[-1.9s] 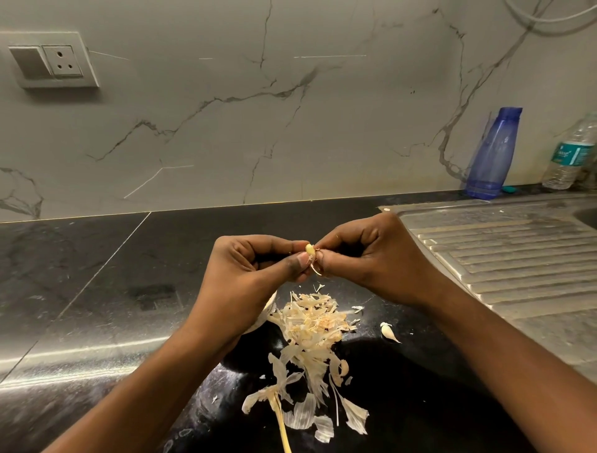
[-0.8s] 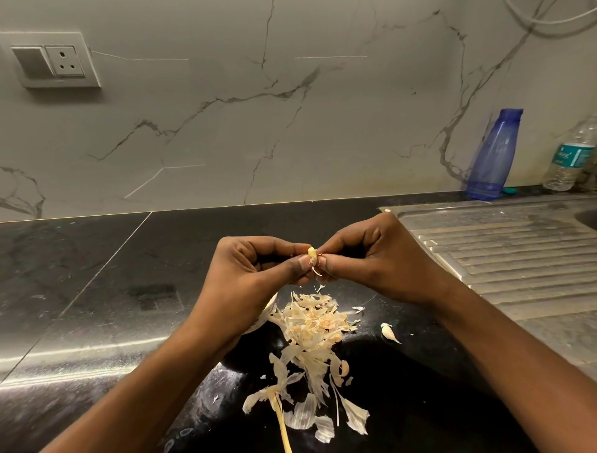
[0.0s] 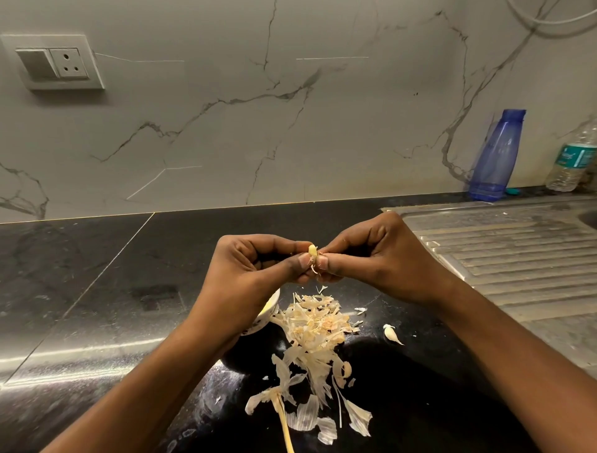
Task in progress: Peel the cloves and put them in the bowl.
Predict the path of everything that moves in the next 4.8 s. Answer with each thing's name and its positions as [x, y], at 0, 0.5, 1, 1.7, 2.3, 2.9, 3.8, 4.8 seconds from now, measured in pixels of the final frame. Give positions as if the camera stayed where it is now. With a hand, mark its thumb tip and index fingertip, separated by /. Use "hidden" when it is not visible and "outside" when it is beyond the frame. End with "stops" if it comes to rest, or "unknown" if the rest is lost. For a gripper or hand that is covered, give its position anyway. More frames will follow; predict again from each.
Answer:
left hand: [303, 264]/[307, 249] [304, 260]/[308, 242] [306, 259]/[307, 240] [298, 251]/[306, 248] [300, 259]/[304, 237] [300, 257]/[301, 235] [246, 269]/[250, 252] [311, 271]/[311, 272]
right hand: [324, 260]/[318, 254] [324, 254]/[318, 249] [323, 251]/[317, 250] [313, 257]/[311, 255] [327, 243]/[322, 244] [326, 246]/[324, 249] [323, 284]/[317, 285] [386, 336]/[392, 323]

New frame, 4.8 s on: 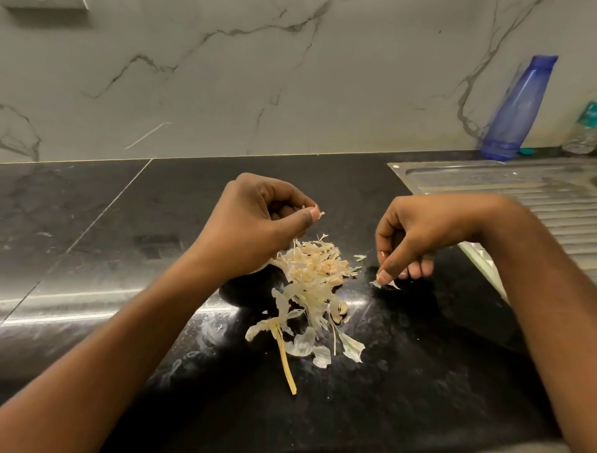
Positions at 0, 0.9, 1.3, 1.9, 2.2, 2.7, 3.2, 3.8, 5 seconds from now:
garlic clove with pointed tip: [388, 281] [320, 192] [313, 187] [310, 190] [311, 189] [313, 192] [313, 191] stops
left hand: [313, 211]/[312, 214] [309, 206]/[312, 191] [304, 197]/[306, 183] [304, 199]/[303, 188] [303, 199]/[305, 188] [303, 201]/[306, 192] [303, 199]/[307, 190] [302, 199]/[307, 190] [296, 197]/[306, 189]
right hand: [383, 279]/[390, 269] [336, 203]/[323, 181] [329, 198]/[320, 184] [319, 196]/[314, 191] [319, 193]/[314, 190] [324, 198]/[315, 190] stops

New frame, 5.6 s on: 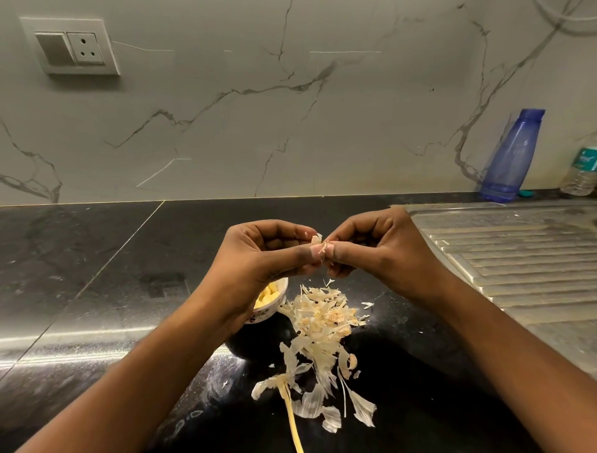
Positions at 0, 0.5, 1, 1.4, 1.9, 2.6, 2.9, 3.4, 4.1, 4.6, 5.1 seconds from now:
left hand: [311, 255]/[312, 239] [304, 248]/[313, 235] [307, 255]/[315, 241] [310, 256]/[318, 243] [312, 255]/[318, 242] [316, 258]/[320, 240] [310, 250]/[317, 233] [318, 259]/[325, 243] [313, 258]/[322, 242] [309, 252]/[317, 235] [318, 254]/[323, 243]
right hand: [330, 247]/[326, 245] [337, 243]/[335, 238] [335, 248]/[329, 241] [333, 248]/[328, 244] [334, 247]/[328, 244] [333, 243]/[330, 244] [345, 236]/[346, 240] [340, 253]/[335, 255] [341, 253]/[332, 244] [340, 244]/[331, 242] [336, 245]/[330, 245]

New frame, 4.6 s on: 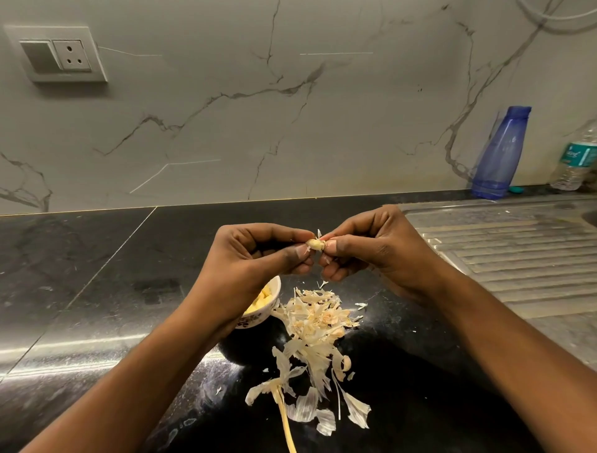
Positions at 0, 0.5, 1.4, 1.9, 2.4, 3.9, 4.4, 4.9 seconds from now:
garlic clove with pointed tip: [316, 245] [316, 247] [312, 251] [312, 260] [313, 255] [316, 264] [313, 251] [301, 237]
left hand: [299, 255]/[307, 238] [308, 257]/[314, 245] [310, 262]/[309, 243] [309, 268]/[310, 255] [306, 264]/[306, 248] [315, 276]/[312, 234] [305, 262]/[310, 234] [294, 249]/[302, 225]
right hand: [330, 247]/[322, 245] [327, 247]/[322, 247] [328, 252]/[319, 252] [325, 262]/[318, 264] [320, 253]/[315, 259] [327, 254]/[324, 255] [329, 248]/[326, 253] [331, 260]/[329, 253]

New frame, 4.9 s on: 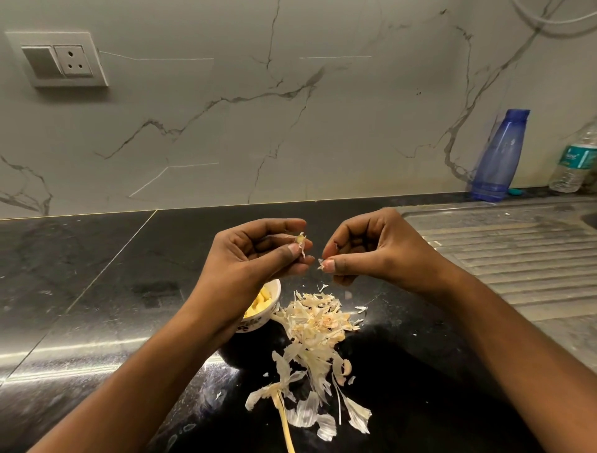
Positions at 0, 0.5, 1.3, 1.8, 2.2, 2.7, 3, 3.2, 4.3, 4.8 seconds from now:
garlic clove with pointed tip: [300, 241] [309, 246] [316, 251] [312, 249] [306, 244] [307, 246] [304, 243] [302, 242] [303, 251] [299, 239]
left hand: [294, 253]/[301, 228] [300, 257]/[303, 237] [311, 262]/[311, 247] [299, 251]/[306, 245] [302, 251]/[304, 237] [300, 253]/[304, 241] [294, 248]/[298, 239] [291, 245]/[301, 238] [303, 256]/[303, 242] [295, 251]/[295, 234]
right hand: [331, 263]/[329, 256] [323, 253]/[316, 249] [319, 251]/[318, 251] [320, 244]/[315, 247] [322, 241]/[314, 242] [320, 245]/[313, 243] [319, 241]/[309, 242] [317, 240]/[308, 240] [317, 249]/[317, 253] [331, 238]/[334, 244]

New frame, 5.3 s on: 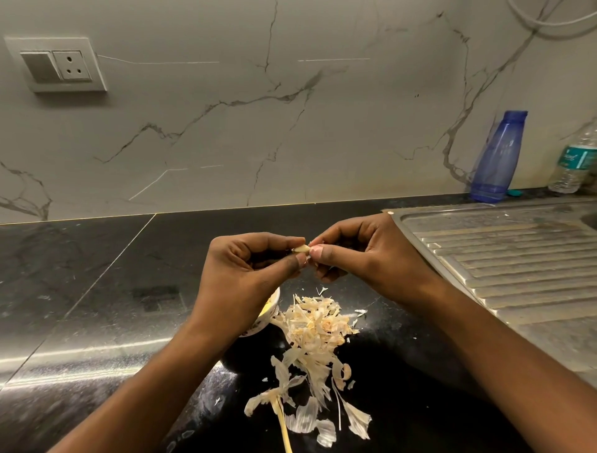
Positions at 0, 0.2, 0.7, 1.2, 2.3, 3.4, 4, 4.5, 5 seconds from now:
small oval garlic clove: [346, 372] [346, 372] [346, 372] [346, 372] [346, 372] [346, 376] [351, 330] [335, 294] [320, 270]
left hand: [300, 261]/[302, 242] [301, 262]/[301, 244] [296, 260]/[297, 243] [287, 252]/[295, 232] [272, 251]/[281, 235] [301, 294]/[302, 287] [307, 289]/[309, 282] [316, 300]/[315, 288] [309, 281]/[310, 274]
right hand: [321, 250]/[315, 249] [320, 252]/[314, 250] [315, 247]/[307, 248] [322, 236]/[313, 242] [332, 259]/[321, 259] [357, 364]/[344, 356] [353, 329]/[355, 325] [337, 278]/[337, 288] [334, 258]/[327, 266]

